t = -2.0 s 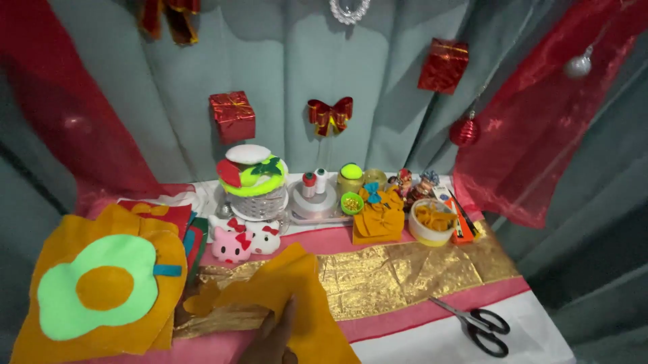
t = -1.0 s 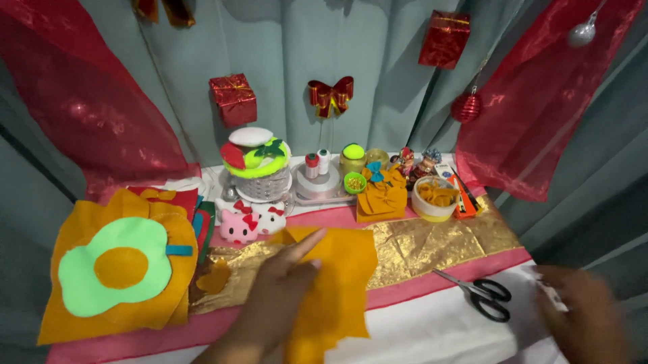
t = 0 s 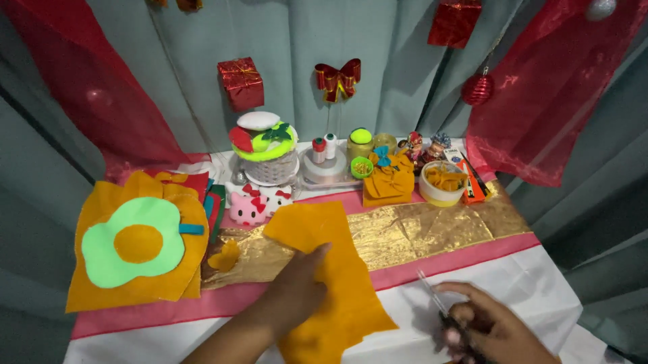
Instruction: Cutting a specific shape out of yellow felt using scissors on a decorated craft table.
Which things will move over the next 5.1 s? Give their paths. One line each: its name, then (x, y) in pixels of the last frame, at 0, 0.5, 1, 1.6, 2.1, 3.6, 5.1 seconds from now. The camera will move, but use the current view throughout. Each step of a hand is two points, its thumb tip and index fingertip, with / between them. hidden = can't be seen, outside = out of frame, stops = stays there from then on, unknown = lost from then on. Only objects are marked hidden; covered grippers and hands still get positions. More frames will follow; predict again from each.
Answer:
large irregular yellow felt piece: (332, 278) (333, 272) (333, 275) (331, 274) (334, 273) (336, 259) (340, 264)
black-handled scissors: (450, 322) outside outside (396, 359) (402, 360) (402, 342) (410, 354)
left hand: (314, 285)/(327, 243) (378, 340)/(361, 324) (367, 318)/(356, 330) (375, 310)/(360, 329) (382, 329)/(368, 325) (370, 291)/(379, 293) (379, 310)/(378, 317)
right hand: (448, 332)/(436, 292) outside outside outside outside (391, 352)/(418, 351) outside/(430, 360)

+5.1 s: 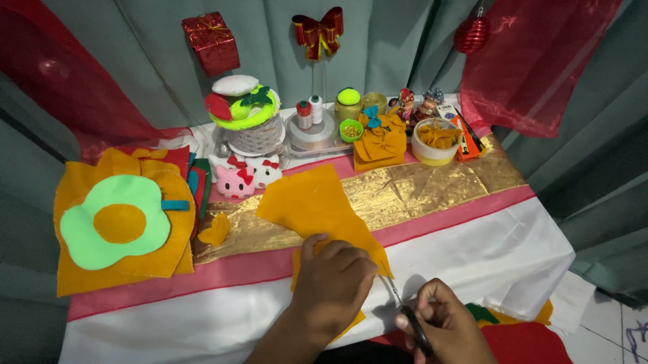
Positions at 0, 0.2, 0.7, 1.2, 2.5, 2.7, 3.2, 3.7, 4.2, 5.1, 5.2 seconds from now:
black-handled scissors: (403, 308) (405, 309) (402, 293) (403, 293) (399, 286) (400, 286) (404, 284) (397, 281) (399, 285) (394, 271) (391, 269)
right hand: (396, 319)/(423, 313) (397, 320)/(422, 314) (393, 298)/(416, 298) (391, 298)/(418, 298) (397, 287)/(418, 287) (409, 294)/(418, 289) (399, 292)/(427, 290) (387, 283)/(412, 286) (394, 290)/(417, 285) (380, 267)/(404, 273) (377, 267)/(402, 271)

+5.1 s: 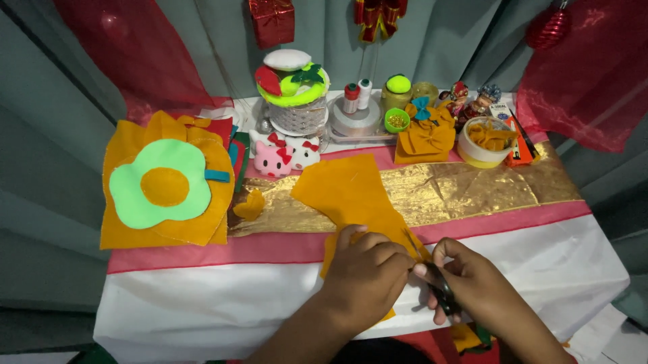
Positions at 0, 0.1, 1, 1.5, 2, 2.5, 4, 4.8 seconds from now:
large irregular yellow felt piece: (362, 218) (363, 217) (361, 217) (361, 217) (362, 219) (361, 219) (376, 265) (378, 270)
black-handled scissors: (430, 270) (428, 268) (431, 269) (425, 260) (433, 260) (433, 262) (460, 242) (433, 236)
left hand: (404, 265)/(404, 272) (405, 265)/(404, 270) (402, 259)/(400, 271) (403, 258)/(402, 265) (396, 265)/(402, 271) (398, 260)/(401, 267) (377, 215)/(374, 220) (377, 220)/(375, 211)
right hand: (416, 264)/(441, 273) (413, 264)/(440, 272) (429, 270)/(446, 271) (412, 256)/(437, 261) (427, 256)/(438, 257) (447, 266)/(433, 255) (473, 258)/(442, 235) (441, 248)/(417, 224)

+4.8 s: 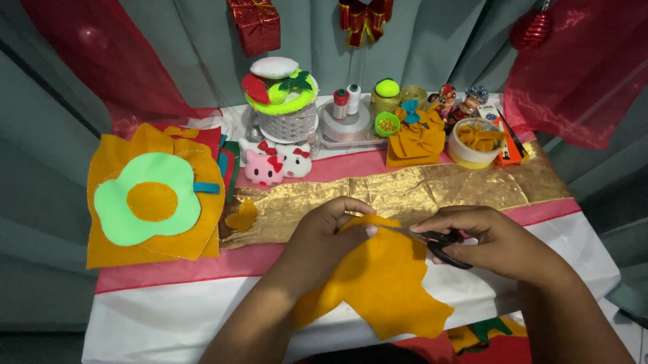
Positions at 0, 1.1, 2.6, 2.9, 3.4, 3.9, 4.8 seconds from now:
large irregular yellow felt piece: (377, 278) (377, 279) (377, 277) (380, 265) (373, 312) stops
black-handled scissors: (430, 241) (417, 239) (419, 199) (447, 165) (402, 200) (363, 245) (380, 184)
thin yellow felt strip: hidden hidden (417, 235) (445, 207) stops
left hand: (374, 228)/(372, 218) (378, 232)/(380, 207) (366, 229)/(372, 201) (357, 217)/(362, 191) (356, 292)/(375, 296) (353, 312)/(374, 305) (343, 317)/(372, 314)
right hand: (439, 253)/(414, 229) (430, 248)/(406, 231) (421, 219)/(411, 181) (447, 182)/(438, 153) (404, 219)/(390, 204) (373, 259)/(346, 248) (383, 205)/(382, 192)

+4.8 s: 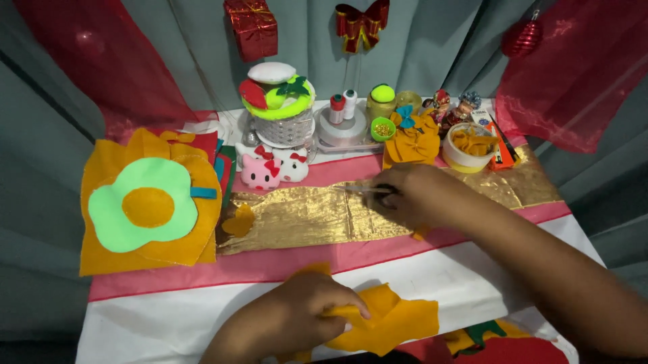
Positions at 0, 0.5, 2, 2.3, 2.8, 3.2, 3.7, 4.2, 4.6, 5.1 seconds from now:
large irregular yellow felt piece: (370, 322) (372, 321) (374, 231) (356, 253) (344, 251) (355, 248) (366, 223) (388, 219) (368, 216) (344, 212)
black-handled scissors: (377, 191) (400, 206) (400, 206) (400, 206) (393, 212) (401, 210) (451, 150) (420, 163) (449, 162) (420, 194)
left hand: (340, 323)/(368, 320) (341, 320)/(367, 317) (348, 242)/(345, 212) (324, 252)/(352, 220) (314, 246)/(309, 211) (342, 258)/(346, 217) (345, 195)/(331, 151) (360, 220)/(349, 160) (355, 189)/(354, 169) (316, 173)/(318, 168)
right hand: (379, 210)/(378, 198) (362, 252)/(359, 247) (411, 167)/(403, 160) (402, 158)/(393, 138) (397, 218)/(379, 202) (401, 222)/(388, 206) (446, 170)/(416, 159) (396, 176)/(388, 167) (400, 178)/(426, 149) (385, 212)/(388, 188)

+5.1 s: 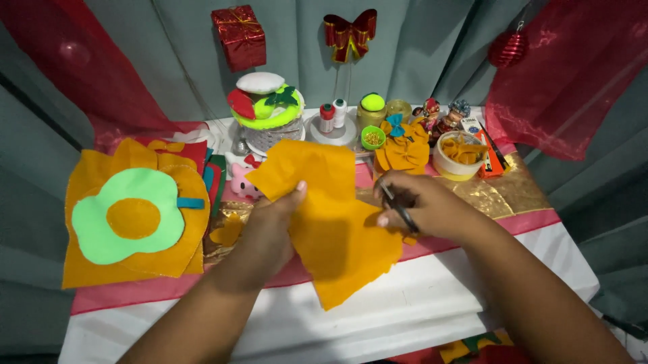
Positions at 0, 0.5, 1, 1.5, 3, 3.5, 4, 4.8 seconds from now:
large irregular yellow felt piece: (332, 220) (320, 216) (321, 217) (323, 220) (325, 220) (332, 223) (333, 222) (333, 235)
black-handled scissors: (398, 208) (369, 221) (369, 215) (368, 219) (373, 214) (378, 210) (374, 206) (379, 206)
left hand: (304, 182)/(307, 177) (313, 186)/(310, 179) (325, 197)/(308, 174) (334, 199)/(316, 180) (352, 201)/(331, 184) (360, 223)/(340, 197) (330, 195)/(327, 180) (321, 194)/(329, 186)
right hand: (374, 221)/(377, 196) (354, 242)/(355, 217) (355, 246)/(364, 216) (343, 239)/(361, 226) (343, 227)/(355, 219) (358, 220)/(370, 220) (349, 215)/(365, 215) (360, 217)/(368, 219)

